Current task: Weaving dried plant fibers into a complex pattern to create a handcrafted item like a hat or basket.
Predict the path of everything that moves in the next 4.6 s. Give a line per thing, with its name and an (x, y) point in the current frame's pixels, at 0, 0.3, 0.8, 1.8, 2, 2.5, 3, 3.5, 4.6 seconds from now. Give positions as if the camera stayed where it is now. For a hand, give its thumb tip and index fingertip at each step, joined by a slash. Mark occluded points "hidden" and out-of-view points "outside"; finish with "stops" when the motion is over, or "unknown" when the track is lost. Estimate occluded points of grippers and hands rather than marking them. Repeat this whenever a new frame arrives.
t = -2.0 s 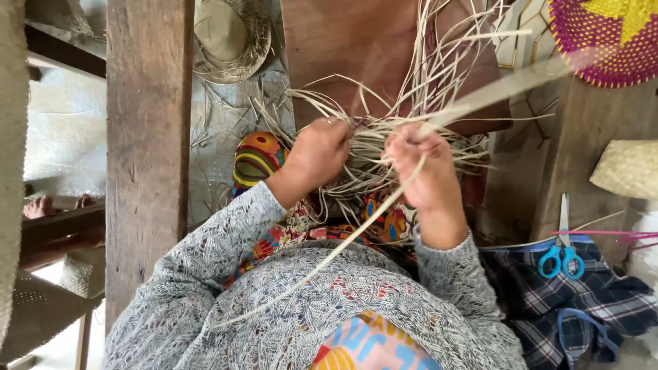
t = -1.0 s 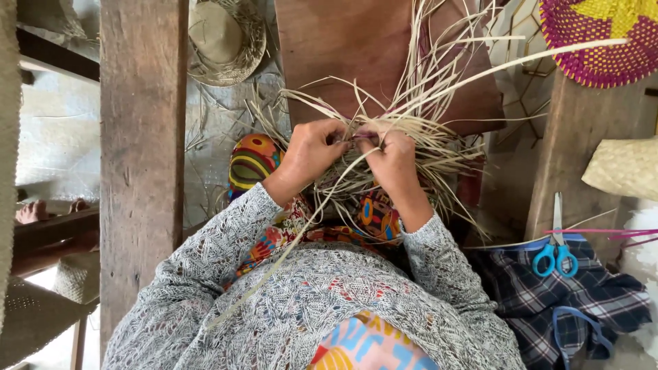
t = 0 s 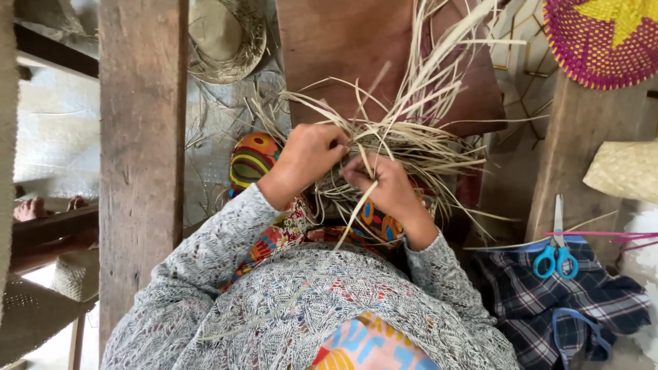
long pale fiber strip: (374, 154) (451, 194) hidden hidden hidden hidden hidden hidden hidden
left hand: (344, 148)/(344, 145) (332, 142)/(336, 146) (345, 148)/(345, 141) (343, 154)/(341, 143) (346, 155)/(343, 145) (344, 155)/(341, 140) (340, 148)/(336, 139) (346, 146)/(342, 137) (339, 191)/(321, 197)
right hand: (346, 178)/(346, 174) (600, 162)/(570, 159) (383, 178)/(364, 176) (358, 181)/(350, 164) (364, 177)/(355, 165) (361, 159)/(357, 151) (346, 179)/(340, 164) (344, 156)/(342, 142) (358, 175)/(343, 171)

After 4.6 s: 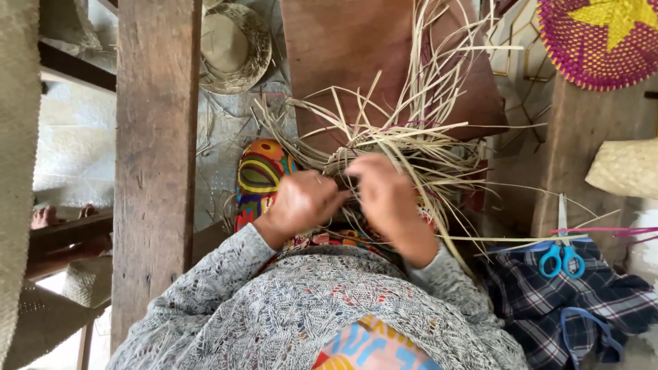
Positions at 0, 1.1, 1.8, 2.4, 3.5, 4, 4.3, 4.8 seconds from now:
left hand: (344, 194)/(327, 199) (342, 163)/(345, 161) (353, 162)/(352, 160) (350, 156)/(354, 151) (350, 156)/(348, 157) (337, 155)/(346, 160) (334, 159)/(340, 161) (348, 158)/(345, 156)
right hand: (362, 177)/(348, 174) (349, 171)/(348, 170) (359, 157)/(359, 157) (411, 154)/(414, 151) (362, 149)/(360, 144) (352, 148)/(349, 146) (351, 152)/(349, 149) (352, 149)/(352, 146)

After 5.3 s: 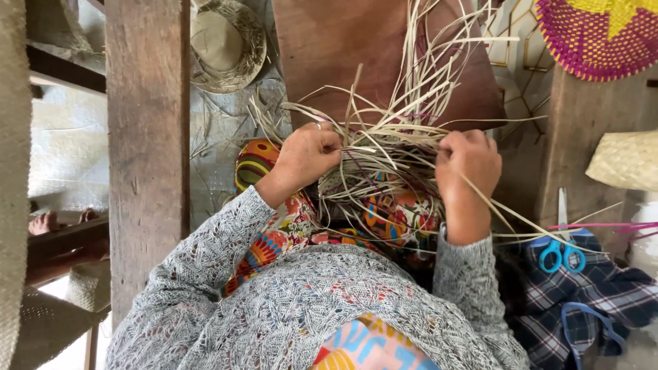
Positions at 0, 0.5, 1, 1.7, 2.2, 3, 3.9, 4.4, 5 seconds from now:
partly woven straw piece with loose fibers: (378, 150) (382, 148) (380, 147) (388, 143) stops
left hand: (343, 156)/(339, 153) (344, 157)/(340, 155) (347, 149)/(343, 149) (350, 155)/(352, 152) (348, 146)/(354, 139) (353, 150)/(352, 142) (348, 147)/(350, 145) (350, 147)/(350, 144) (346, 141)/(344, 137)
right hand: (443, 155)/(445, 149) (357, 150)/(353, 148) (351, 171)/(350, 165) (371, 147)/(368, 146) (360, 142)/(358, 133) (361, 124)/(358, 122) (361, 153)/(362, 152) (351, 162)/(354, 159) (368, 148)/(363, 139)

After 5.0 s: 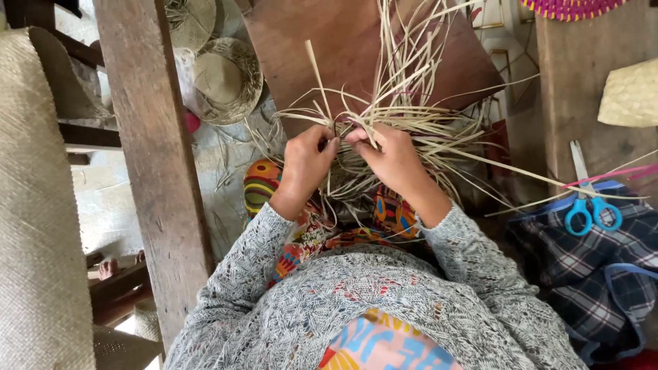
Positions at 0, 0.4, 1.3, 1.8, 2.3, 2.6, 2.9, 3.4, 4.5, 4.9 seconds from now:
partly woven straw piece with loose fibers: (378, 136) (379, 131) (378, 134) (375, 137) (371, 132) (373, 126) (375, 129) (378, 138) (396, 163) (399, 152)
left hand: (336, 139)/(333, 136) (343, 138)/(341, 134) (340, 147)/(336, 146) (336, 148)/(336, 139) (337, 142)/(335, 132) (334, 143)/(340, 133) (335, 140)/(334, 135) (355, 150)/(332, 144) (364, 189)/(360, 191) (363, 201)/(368, 198)
right hand: (354, 142)/(347, 134) (338, 136)/(340, 131) (343, 176)/(344, 175) (360, 145)/(360, 137) (350, 142)/(341, 136) (347, 136)/(335, 130) (325, 158)/(327, 163) (308, 222)/(307, 216) (379, 217)/(375, 212) (387, 204)/(383, 194)

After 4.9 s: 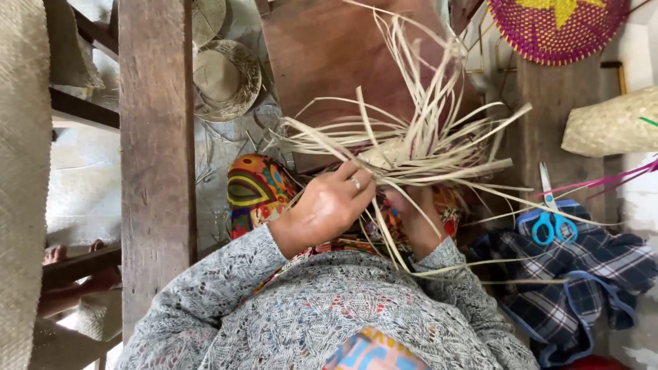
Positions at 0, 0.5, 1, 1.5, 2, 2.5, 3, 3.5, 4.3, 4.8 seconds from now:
partly woven straw piece with loose fibers: (401, 156) (401, 163) (391, 136) (379, 148) (370, 152) (369, 144) (376, 144) (375, 145) (368, 143) (368, 145)
left hand: (372, 188)/(376, 187) (368, 205)/(369, 205) (341, 157)/(342, 153) (328, 154)/(323, 150) (324, 162)/(330, 157) (324, 161)/(334, 151) (330, 159)/(348, 155) (332, 152)/(337, 149) (333, 148)/(336, 148) (330, 159)/(335, 157)
right hand: (380, 209)/(376, 200) (397, 219)/(393, 202) (386, 201)/(379, 176) (413, 247)/(392, 225) (408, 169)/(388, 177) (406, 157)/(401, 123) (391, 156)/(363, 119) (392, 147)/(389, 138) (406, 136)/(401, 86) (356, 166)/(342, 158)

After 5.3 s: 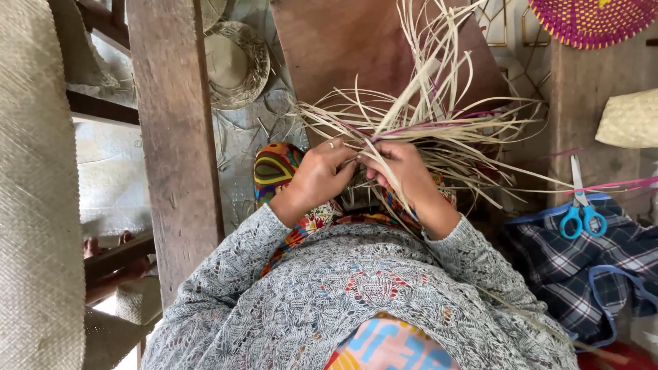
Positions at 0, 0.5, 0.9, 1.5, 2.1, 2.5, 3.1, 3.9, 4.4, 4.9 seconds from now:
left hand: (353, 161)/(361, 155) (352, 158)/(359, 153) (351, 151)/(355, 148) (358, 154)/(355, 151) (355, 154)/(356, 152) (352, 151)/(353, 149) (340, 153)/(346, 154) (357, 151)/(348, 152) (353, 150)/(351, 147) (351, 146)/(352, 142)
right hand: (365, 159)/(365, 163) (378, 151)/(377, 147) (377, 150)/(378, 146) (363, 154)/(363, 157) (375, 146)/(376, 143) (362, 149)/(361, 149) (356, 148)/(358, 146) (360, 150)/(357, 150) (359, 152)/(356, 152) (395, 134)/(395, 130)

